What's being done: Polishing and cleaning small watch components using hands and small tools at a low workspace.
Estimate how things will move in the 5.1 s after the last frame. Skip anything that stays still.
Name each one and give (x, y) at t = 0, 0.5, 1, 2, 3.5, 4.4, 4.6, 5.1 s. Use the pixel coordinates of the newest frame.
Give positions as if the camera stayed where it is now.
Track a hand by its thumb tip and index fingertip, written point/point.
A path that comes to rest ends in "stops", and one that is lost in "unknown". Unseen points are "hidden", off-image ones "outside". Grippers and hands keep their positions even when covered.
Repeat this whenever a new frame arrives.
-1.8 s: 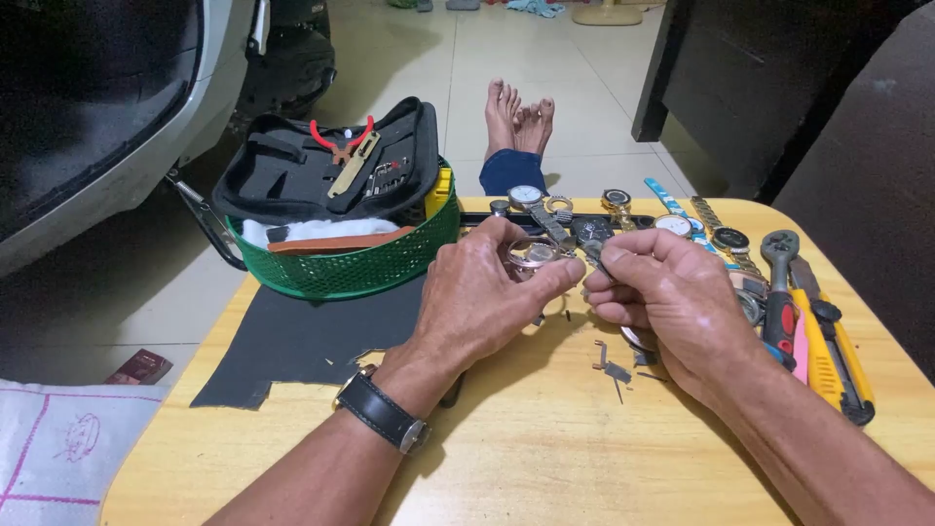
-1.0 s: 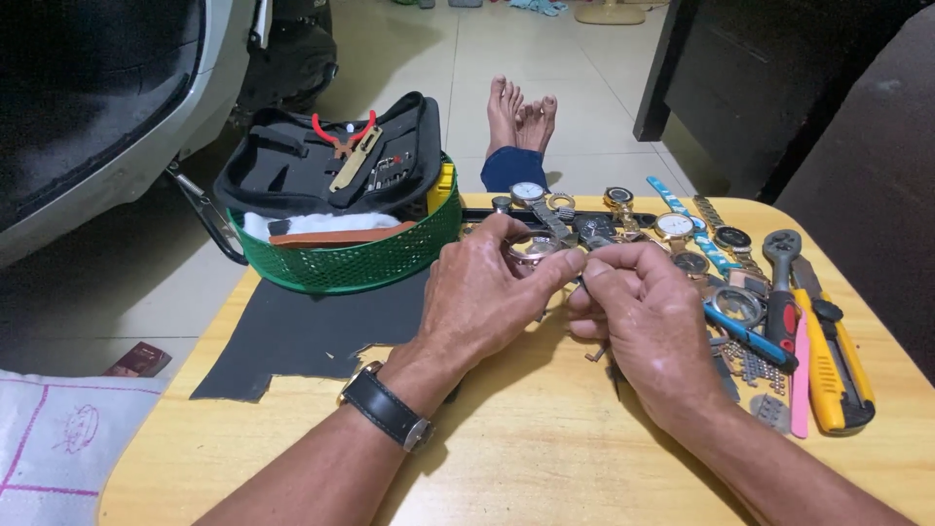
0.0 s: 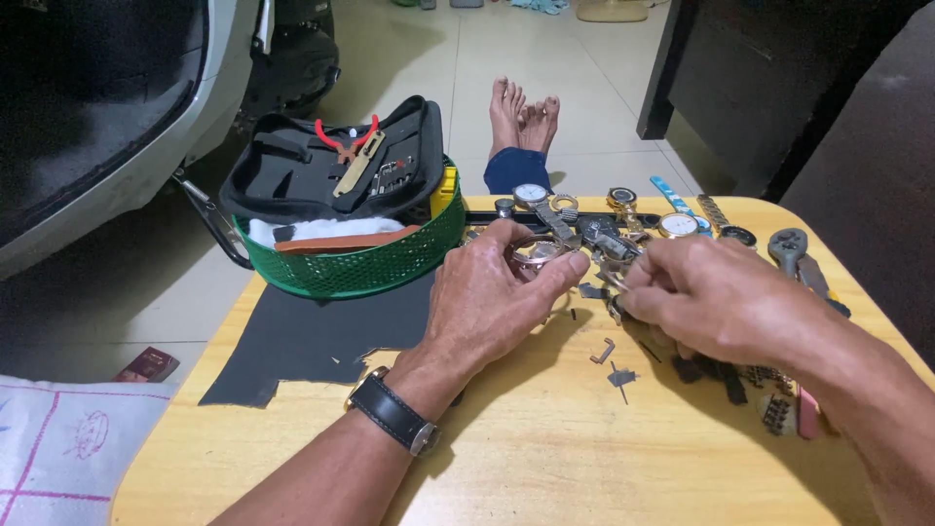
rose-gold watch case: (539, 256) (545, 256) (533, 257) (525, 234) (561, 264) (572, 270) (569, 268) (568, 263)
small sandpaper piece: hidden hidden (602, 252) hidden (579, 248) hidden hidden (573, 246)
dull metal watch bezel ring: (618, 283) (550, 221) (558, 224) stops
left hand: (577, 263)/(532, 244) (586, 265)/(545, 249) (566, 266)/(526, 244) (565, 239)/(518, 215) (596, 287)/(564, 226) (601, 294)/(579, 239) (597, 292)/(576, 238) (591, 288)/(566, 223)
right hand: (635, 302)/(648, 316) (575, 243)/(570, 228) (622, 255)/(620, 247) (575, 259)/(563, 243) (594, 247)/(580, 254) (591, 249)/(575, 256) (593, 249)/(570, 247) (595, 247)/(567, 238)

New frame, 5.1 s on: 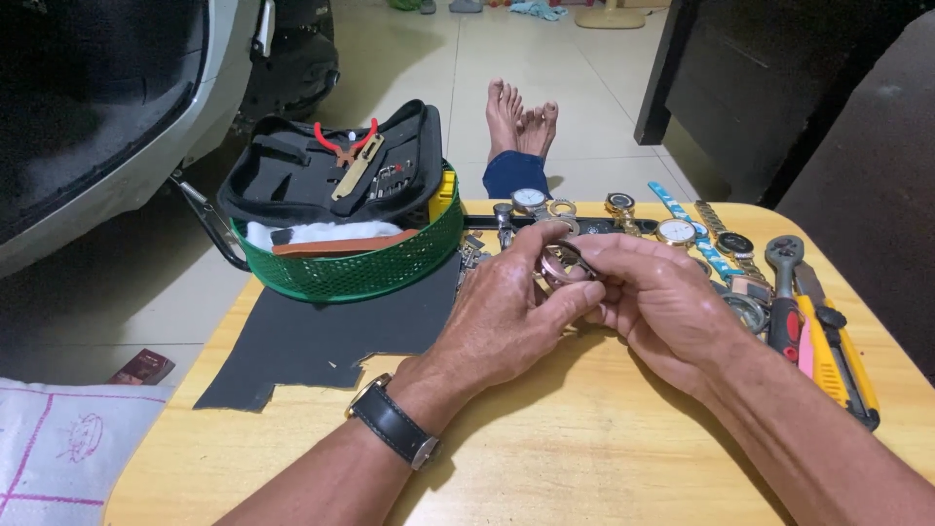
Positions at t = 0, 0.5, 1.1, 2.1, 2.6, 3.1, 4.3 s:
left hand: (590, 292)/(564, 227) (582, 292)/(555, 212) (584, 279)/(548, 228) (569, 275)/(563, 231) (547, 263)/(560, 230) (546, 251)/(569, 241) (589, 287)/(563, 242)
right hand: (593, 252)/(566, 242) (589, 253)/(566, 254) (604, 243)/(584, 247) (598, 238)/(582, 255) (589, 247)/(575, 265) (586, 250)/(576, 268) (590, 244)/(573, 260)

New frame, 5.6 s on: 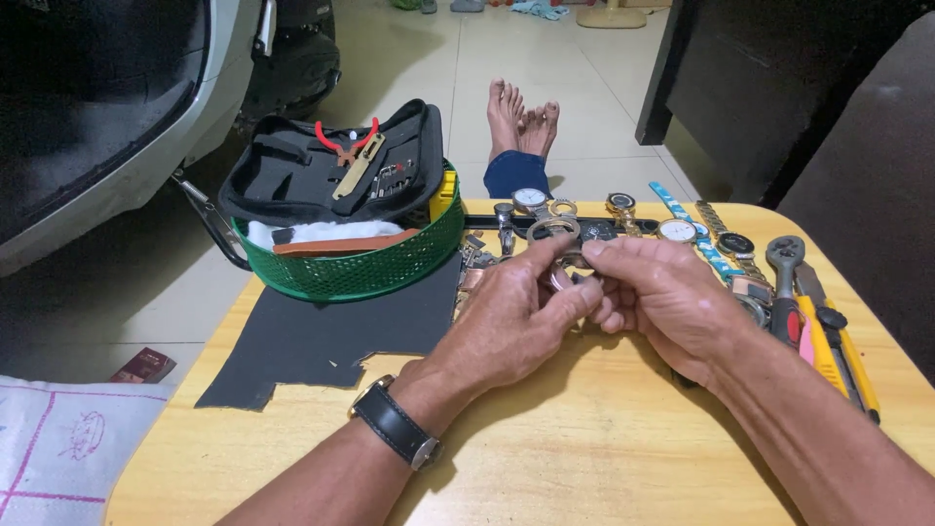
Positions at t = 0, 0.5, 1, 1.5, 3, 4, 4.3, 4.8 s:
left hand: (599, 294)/(572, 243) (590, 287)/(557, 243) (589, 291)/(569, 237) (579, 274)/(562, 248) (561, 257)/(570, 247) (563, 254)/(567, 248) (565, 258)/(566, 249) (589, 286)/(563, 229)
right hand: (594, 248)/(585, 267) (597, 244)/(587, 266) (598, 244)/(590, 266) (604, 234)/(590, 252) (597, 240)/(573, 259) (601, 237)/(575, 263) (604, 238)/(576, 262) (604, 244)/(570, 251)

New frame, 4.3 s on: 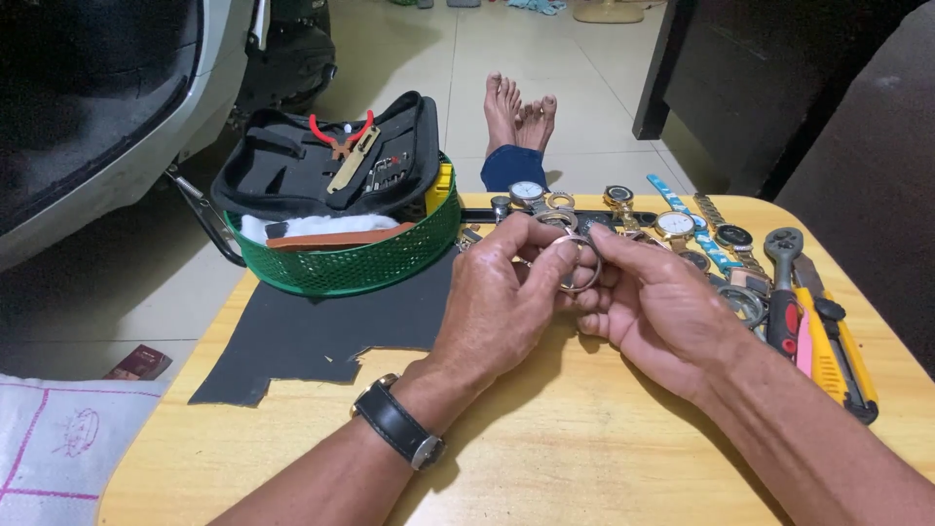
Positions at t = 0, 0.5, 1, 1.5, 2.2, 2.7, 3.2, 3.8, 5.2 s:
left hand: (564, 249)/(565, 240) (588, 277)/(562, 220) (582, 273)/(543, 221) (575, 295)/(545, 225) (595, 290)/(583, 262) (579, 292)/(587, 270) (571, 287)/(594, 261) (573, 281)/(593, 270) (580, 286)/(577, 300)
right hand: (603, 229)/(575, 254) (604, 235)/(569, 242) (596, 250)/(564, 233) (603, 247)/(575, 222) (602, 248)/(581, 220) (599, 246)/(586, 222) (596, 246)/(578, 227) (606, 236)/(587, 221) (605, 237)/(590, 221)

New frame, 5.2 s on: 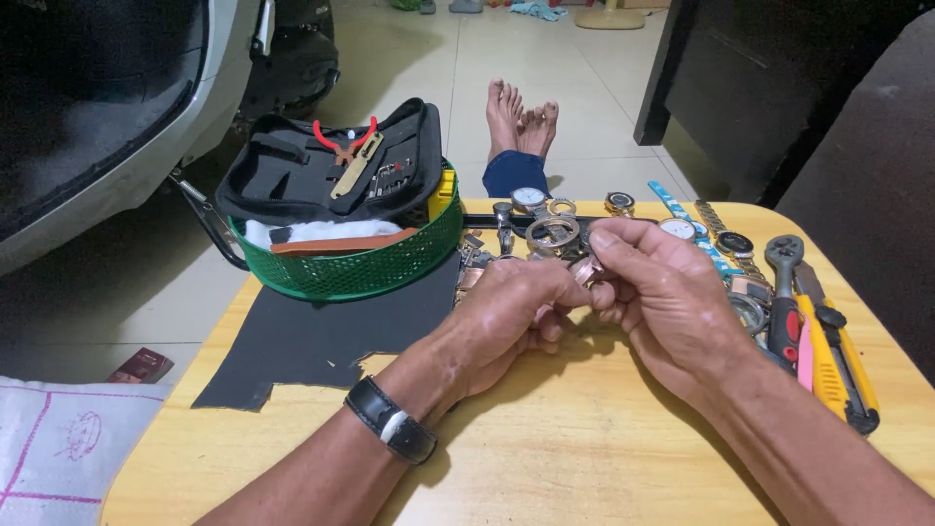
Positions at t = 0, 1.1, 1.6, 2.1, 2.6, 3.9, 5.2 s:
rose-gold watch case: (584, 269) (581, 276) (569, 272) (578, 272) (567, 272) (561, 271) (579, 274)
small sandpaper piece: (587, 243) (587, 242) (578, 250) (588, 247) (573, 257) hidden (585, 255)
left hand: (581, 290)/(577, 304) (581, 311)/(589, 258) (600, 297)/(565, 243) (598, 301)/(569, 246) (588, 290)/(576, 250) (584, 290)/(572, 246) (589, 302)/(585, 244)
right hand: (605, 241)/(591, 225) (608, 244)/(590, 235) (595, 249)/(577, 243) (605, 246)/(587, 237) (588, 258)/(583, 247) (589, 258)/(580, 238) (600, 251)/(582, 242)

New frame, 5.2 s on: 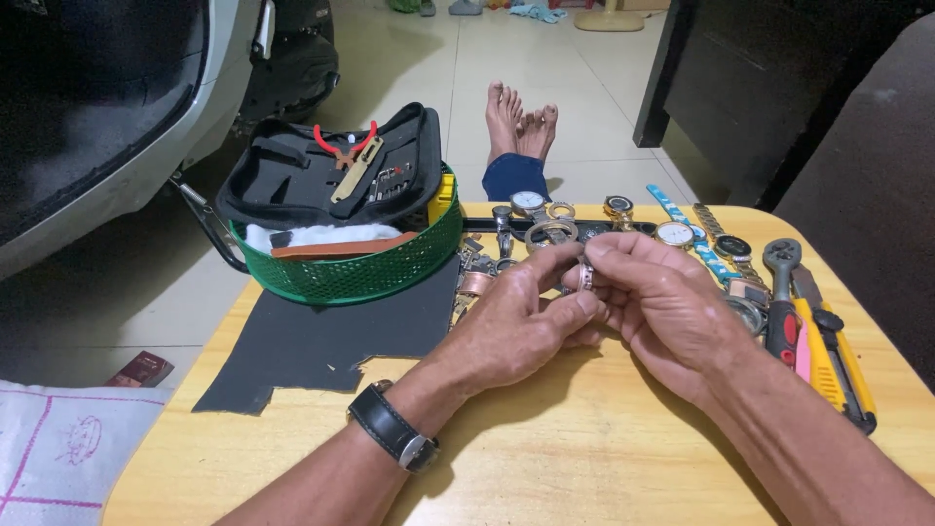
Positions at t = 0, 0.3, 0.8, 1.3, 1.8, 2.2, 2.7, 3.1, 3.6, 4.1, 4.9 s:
rose-gold watch case: (579, 276) (579, 281) (579, 284) (580, 276) (572, 271) (579, 273) (578, 271) (573, 262) (554, 262) stops
small sandpaper piece: (584, 257) (585, 255) (586, 250) (587, 246) (578, 253) (585, 258) (590, 259) (583, 262) (579, 274) (586, 279) (599, 264)
left hand: (589, 304)/(585, 246) (584, 312)/(585, 246) (584, 312)/(591, 250) (580, 306)/(579, 239) (576, 301)/(576, 241) (589, 304)/(601, 252) (584, 302)/(591, 242) (578, 296)/(573, 230) (569, 298)/(568, 227) (566, 299)/(574, 233) (576, 301)/(574, 237)
right hand: (600, 253)/(582, 244) (595, 262)/(582, 243) (594, 261)/(584, 240) (599, 249)/(590, 227) (595, 255)/(590, 237) (598, 263)/(589, 240) (602, 262)/(585, 240) (594, 263)/(584, 244) (596, 269)/(581, 249) (600, 267)/(599, 239) (613, 253)/(615, 229)

